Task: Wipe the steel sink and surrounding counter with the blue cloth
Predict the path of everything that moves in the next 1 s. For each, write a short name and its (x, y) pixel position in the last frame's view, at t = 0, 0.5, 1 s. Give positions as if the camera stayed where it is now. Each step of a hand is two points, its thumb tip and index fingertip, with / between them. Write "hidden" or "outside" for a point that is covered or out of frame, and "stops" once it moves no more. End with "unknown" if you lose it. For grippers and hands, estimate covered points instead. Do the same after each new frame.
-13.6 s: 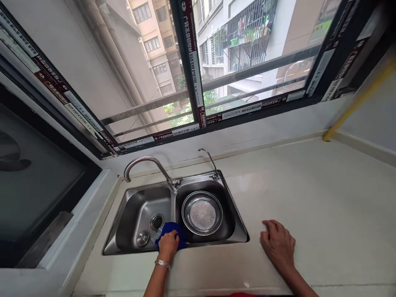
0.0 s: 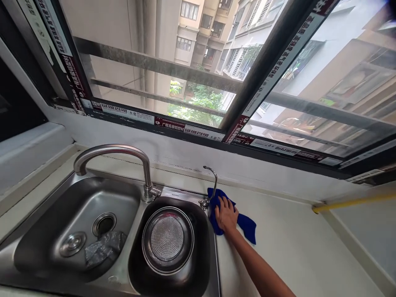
blue cloth: (229, 214) (224, 205) (228, 252)
right hand: (218, 207)/(219, 198) (215, 199)/(214, 189) (217, 253)/(211, 241)

